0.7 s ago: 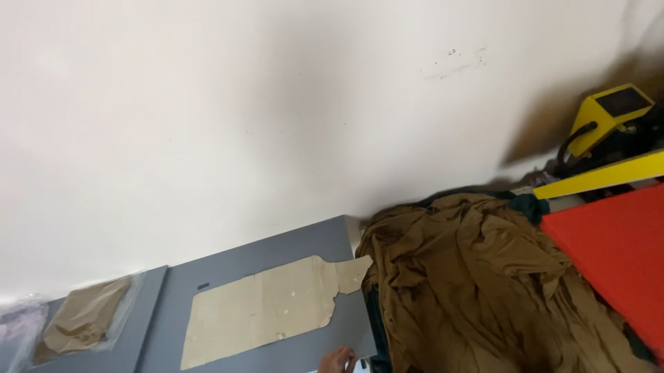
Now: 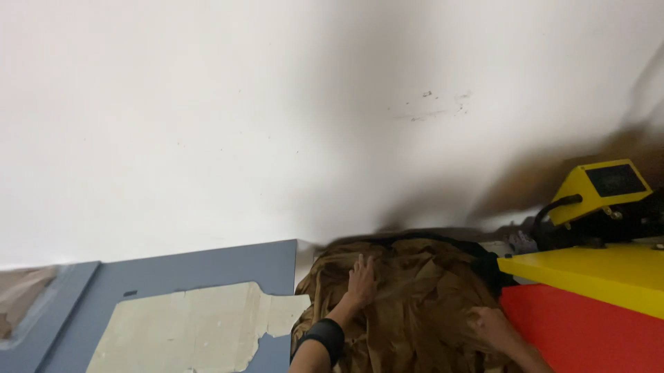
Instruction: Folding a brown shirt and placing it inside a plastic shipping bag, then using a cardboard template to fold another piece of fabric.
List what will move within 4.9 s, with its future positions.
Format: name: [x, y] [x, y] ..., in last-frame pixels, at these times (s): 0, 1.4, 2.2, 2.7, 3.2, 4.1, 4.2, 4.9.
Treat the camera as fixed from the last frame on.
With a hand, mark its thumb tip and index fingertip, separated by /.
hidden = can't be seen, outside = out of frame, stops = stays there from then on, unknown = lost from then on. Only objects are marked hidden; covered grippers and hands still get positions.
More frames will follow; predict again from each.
brown long-sleeved shirt: [415, 306] outside outside outside outside [115, 360] [132, 354] [120, 354]
cardboard folding template: [192, 332] [192, 332] [192, 332] [192, 332] [192, 332] [192, 332] [203, 301] [59, 288]
left hand: [373, 276]/[370, 255] [355, 370]/[357, 360] outside outside outside [82, 370]/[70, 341] [89, 369]/[90, 341] [86, 363]/[95, 327]
right hand: [467, 314]/[466, 307] outside outside unknown

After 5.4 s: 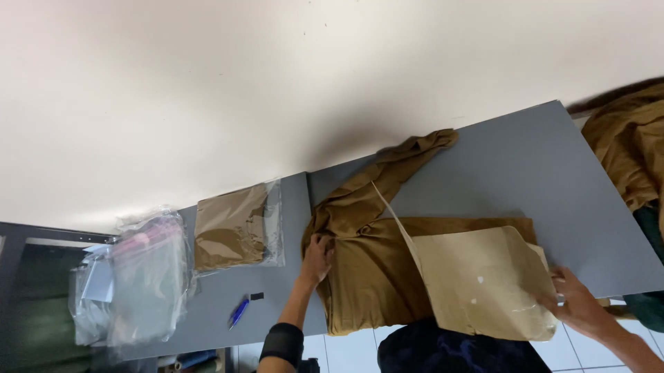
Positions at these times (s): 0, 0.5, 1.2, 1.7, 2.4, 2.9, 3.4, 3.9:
brown long-sleeved shirt: [389, 269] [351, 219] [342, 284] [360, 265] [362, 259] [364, 251] [358, 255] [357, 252]
cardboard folding template: [477, 280] [451, 284] [475, 252] [493, 233] stops
left hand: [332, 248]/[329, 234] [320, 229]/[309, 220] [291, 210]/[290, 208] [322, 198]/[317, 191] [356, 212]/[342, 188] [382, 166]/[376, 158] [304, 141]/[301, 132] [318, 196]/[312, 196]
right hand: [541, 288]/[544, 274] [518, 224]/[527, 226] [595, 167]/[593, 164] [597, 153]/[600, 147] [575, 148]/[579, 145] [550, 157]/[553, 150] [548, 159]/[551, 161] [534, 162]/[537, 161]

